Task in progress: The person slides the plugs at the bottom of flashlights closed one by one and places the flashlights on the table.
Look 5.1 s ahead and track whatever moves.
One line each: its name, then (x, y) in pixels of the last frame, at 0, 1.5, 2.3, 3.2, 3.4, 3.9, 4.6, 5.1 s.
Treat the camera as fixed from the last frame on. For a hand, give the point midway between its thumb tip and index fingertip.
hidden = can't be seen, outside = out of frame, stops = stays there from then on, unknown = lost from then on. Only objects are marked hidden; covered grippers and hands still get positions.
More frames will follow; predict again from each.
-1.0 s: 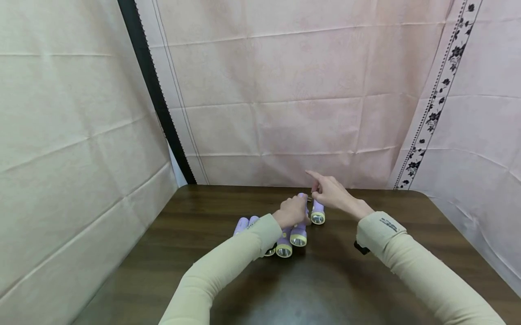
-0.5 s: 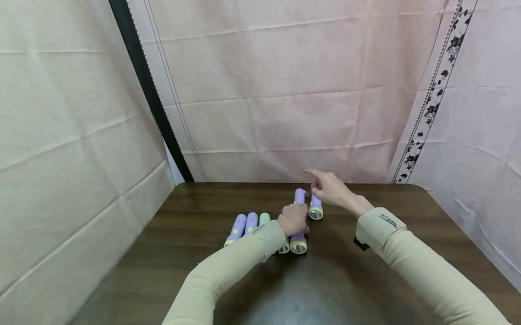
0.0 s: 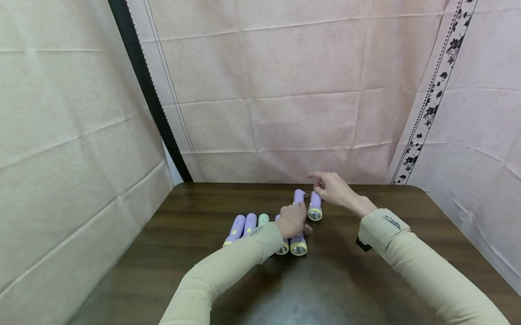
purple flashlight with yellow rim: (299, 200) (288, 181) (292, 182) (298, 185) (299, 183) (307, 217) (314, 239) (314, 238)
left hand: (304, 220) (287, 182) (292, 183) (298, 185) (297, 183) (313, 197) (319, 226) (323, 225)
right hand: (310, 181) (323, 175) (312, 185) (311, 184) (310, 181) (318, 173) (319, 179) (324, 179)

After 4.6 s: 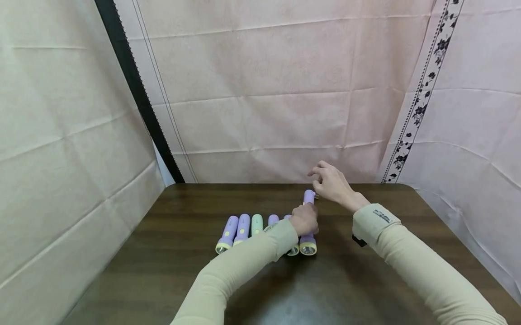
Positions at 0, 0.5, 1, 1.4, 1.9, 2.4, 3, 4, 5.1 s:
purple flashlight with yellow rim: (309, 200) (309, 200) (312, 204) (312, 200) (295, 183) (288, 186) (291, 188) (298, 192) (327, 240)
left hand: (311, 225) (315, 224) (312, 202) (309, 200) (293, 183) (288, 186) (293, 186) (300, 186) (327, 227)
right hand: (311, 179) (316, 179) (329, 179) (332, 178) (327, 170) (317, 180) (311, 183) (313, 176) (323, 171)

